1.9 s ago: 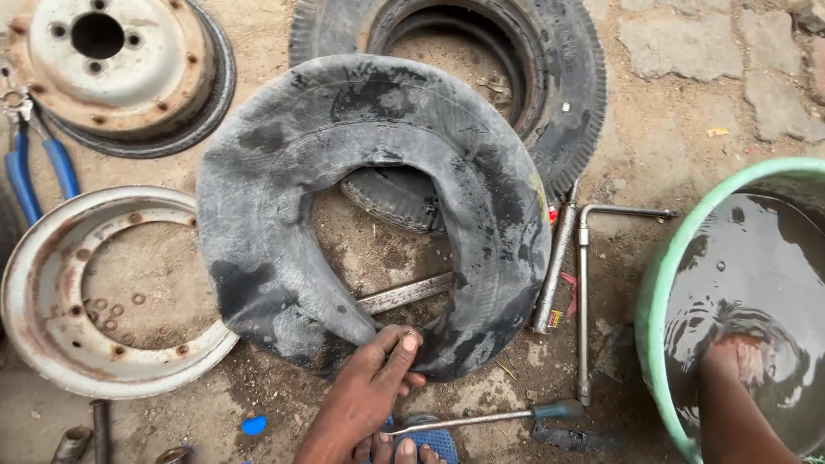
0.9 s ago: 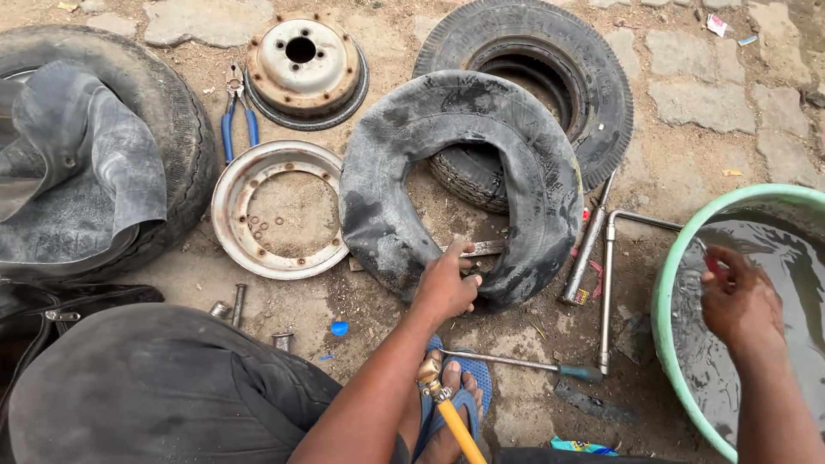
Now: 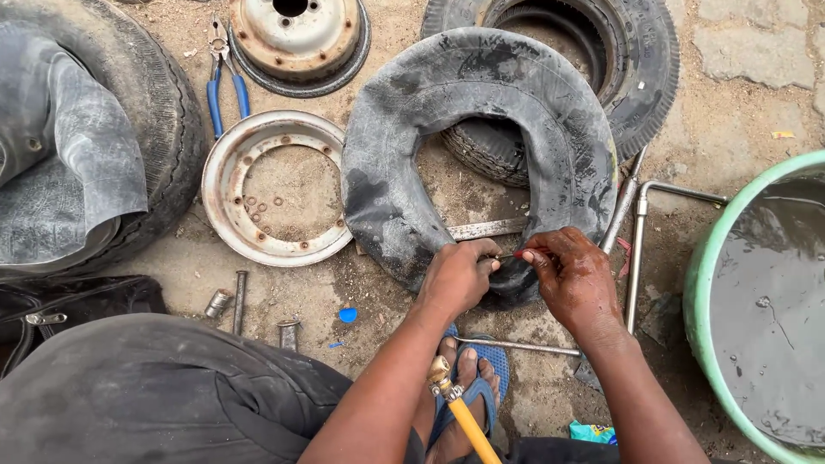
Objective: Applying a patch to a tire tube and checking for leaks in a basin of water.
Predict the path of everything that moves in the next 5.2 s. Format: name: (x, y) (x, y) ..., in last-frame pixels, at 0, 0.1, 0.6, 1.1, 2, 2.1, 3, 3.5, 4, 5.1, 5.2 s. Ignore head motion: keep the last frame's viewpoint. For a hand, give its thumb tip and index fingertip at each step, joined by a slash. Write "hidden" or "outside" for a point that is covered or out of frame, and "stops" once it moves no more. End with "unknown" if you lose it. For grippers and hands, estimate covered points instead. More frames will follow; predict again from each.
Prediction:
grey-black rubber inner tube: (477, 93) (476, 94) (478, 91) (475, 94) (478, 91) (476, 93) (478, 90) (477, 93) (480, 96) (499, 94) (495, 93)
yellow air hose with brass chuck: (467, 423) (467, 423) (467, 423) (467, 423) (467, 423) (467, 423) (467, 423) (467, 423) (467, 423) (538, 420) (554, 390)
left hand: (497, 263)/(499, 252) (497, 263)/(499, 252) (497, 265)/(498, 253) (500, 269)/(500, 254) (501, 266)/(501, 257) (501, 266)/(500, 258) (498, 266)/(498, 256) (497, 267)/(499, 258) (491, 269)/(493, 263) (486, 260)/(482, 248) (495, 266)/(486, 251)
right hand: (525, 254)/(528, 246) (525, 253)/(528, 245) (528, 255)/(525, 245) (508, 249)/(534, 249) (525, 257)/(541, 249) (508, 264)/(539, 251) (534, 249)/(542, 248) (532, 260)/(531, 236) (535, 246)/(547, 243) (493, 346)/(502, 299) (517, 308)/(521, 274)

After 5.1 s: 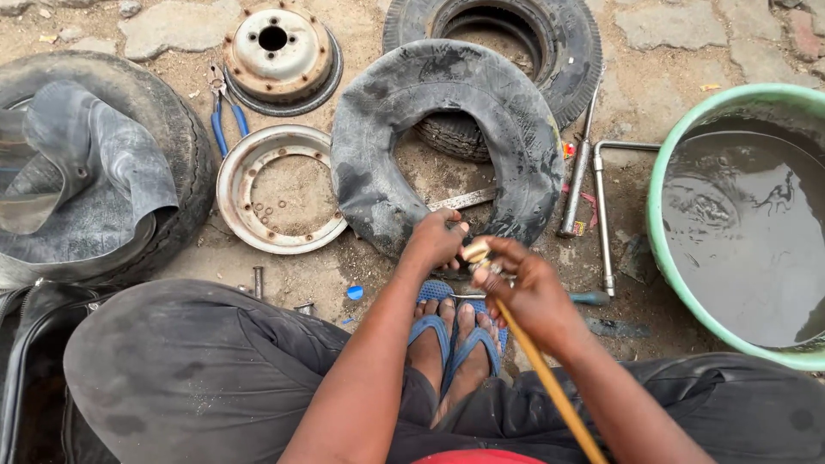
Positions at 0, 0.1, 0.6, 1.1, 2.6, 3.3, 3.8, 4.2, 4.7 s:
yellow air hose with brass chuck: (531, 351) (543, 326) (542, 344) (536, 351) (539, 353) (538, 352) (539, 353) (539, 353) (537, 338)
left hand: (464, 226)/(460, 219) (472, 230)/(464, 222) (471, 233)/(477, 243) (474, 211)/(468, 236) (476, 213)/(474, 236) (475, 211)/(478, 239) (474, 212)/(477, 237) (475, 212)/(478, 235) (460, 231)/(468, 238)
right hand: (473, 281)/(477, 246) (490, 251)/(492, 227) (480, 242)/(488, 214) (477, 250)/(478, 217) (480, 247)/(485, 216) (476, 247)/(484, 216) (478, 248)/(484, 214) (479, 249)/(484, 215) (479, 242)/(490, 214)

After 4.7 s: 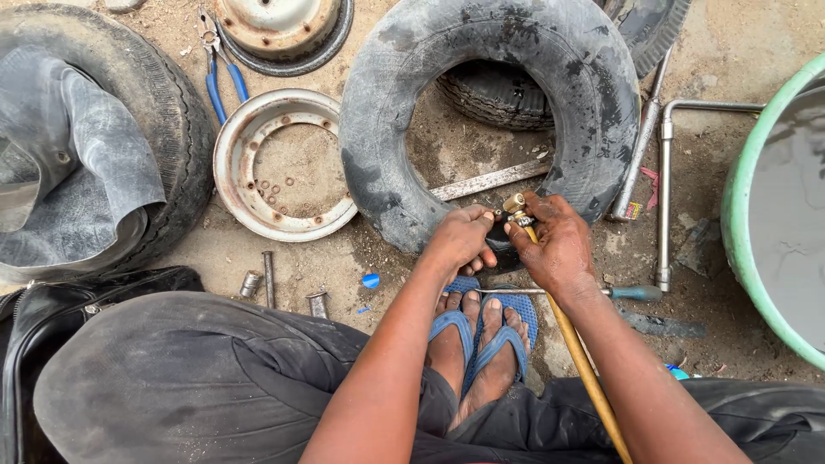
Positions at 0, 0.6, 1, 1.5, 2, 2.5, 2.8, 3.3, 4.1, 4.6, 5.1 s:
yellow air hose with brass chuck: (570, 338) (565, 341) (564, 353) (567, 351) (580, 337) (584, 336) (586, 338) (585, 340) (582, 342) (581, 341) (588, 344)
left hand: (488, 213)/(498, 220) (493, 211)/(502, 219) (507, 196)/(502, 220) (502, 194)/(500, 221) stops
right hand: (510, 229)/(525, 195) (508, 233)/(519, 196) (504, 238)/(512, 199) (503, 237)/(512, 197) (501, 234)/(508, 197) (498, 238)/(500, 202) (503, 238)/(503, 202) (502, 238)/(503, 202) (503, 239)/(503, 207) (503, 242)/(504, 209) (504, 242)/(504, 215)

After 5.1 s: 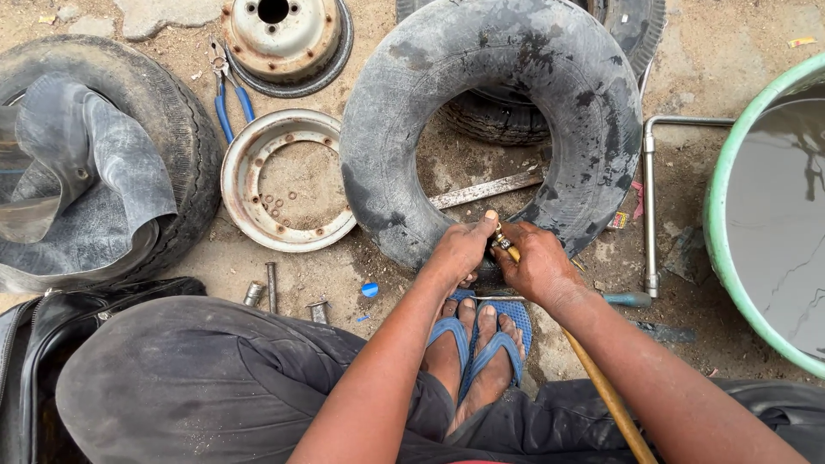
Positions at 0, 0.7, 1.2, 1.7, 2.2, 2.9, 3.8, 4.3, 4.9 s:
yellow air hose with brass chuck: (581, 353) (593, 366) (593, 365) (591, 362) (590, 363) (593, 377) (597, 383) (599, 391) (600, 397)

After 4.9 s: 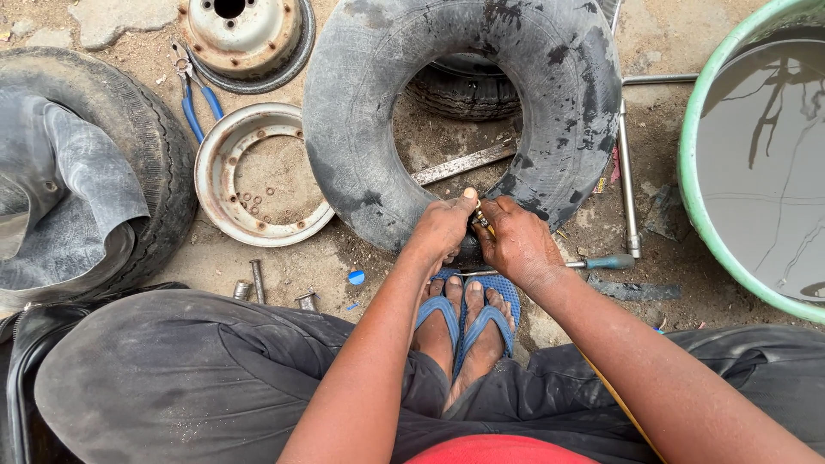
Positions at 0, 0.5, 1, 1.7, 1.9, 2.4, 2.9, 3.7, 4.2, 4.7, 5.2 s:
grey-black rubber inner tube: (462, 28) (462, 30) (464, 27) outside outside outside outside outside outside outside outside
yellow air hose with brass chuck: (586, 361) (586, 364) (569, 345) (500, 362) (485, 360) (521, 396) hidden hidden hidden hidden hidden
left hand: (471, 190)/(469, 204) (470, 190)/(467, 202) (464, 179)/(475, 213) (364, 147)/(284, 119) (360, 138)/(280, 104) unknown
right hand: (480, 231)/(483, 208) (479, 232)/(482, 209) (488, 223)/(495, 197) (457, 324)/(456, 317) (461, 313)/(466, 321) (553, 353)/(575, 318) (635, 296)/(651, 274) outside outside outside outside

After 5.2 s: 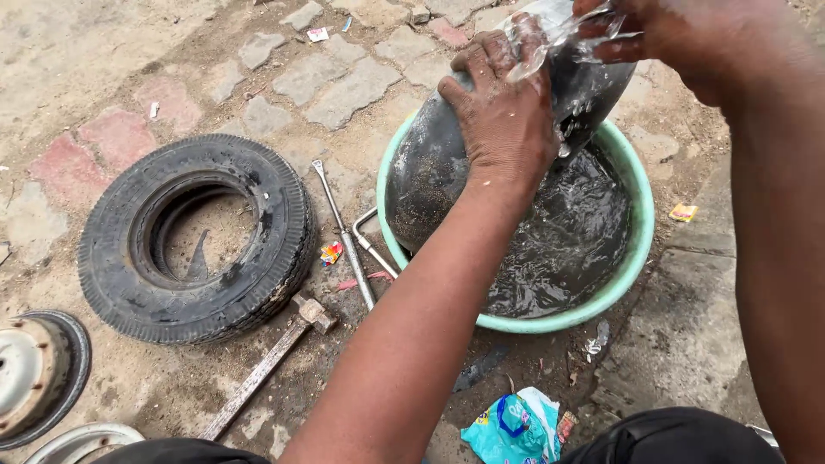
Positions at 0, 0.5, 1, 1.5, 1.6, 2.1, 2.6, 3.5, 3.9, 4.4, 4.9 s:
grey-black rubber inner tube: (554, 90) (525, 110) (512, 97) (539, 73) (560, 79) (539, 99) (533, 74) (532, 86) (517, 83) (540, 89) (533, 86)
left hand: (534, 89)/(523, 11) (497, 215)/(422, 118) (492, 215)/(410, 136) (514, 209)/(429, 99) (523, 216)/(444, 87) (490, 222)/(423, 138) (488, 214)/(417, 129) (502, 215)/(426, 126) (499, 220)/(413, 139) (535, 215)/(435, 103) (493, 210)/(415, 126)
right hand: (594, 2)/(588, 17) (641, 103)/(651, 99) (592, 196)/(578, 206) (599, 113)/(590, 101) (593, 122)/(557, 102) (608, 209)/(608, 217) (610, 60)/(568, 104) (643, 146)/(630, 155) (592, 241)/(581, 248) (605, 113)/(582, 120) (630, 182)/(617, 192)

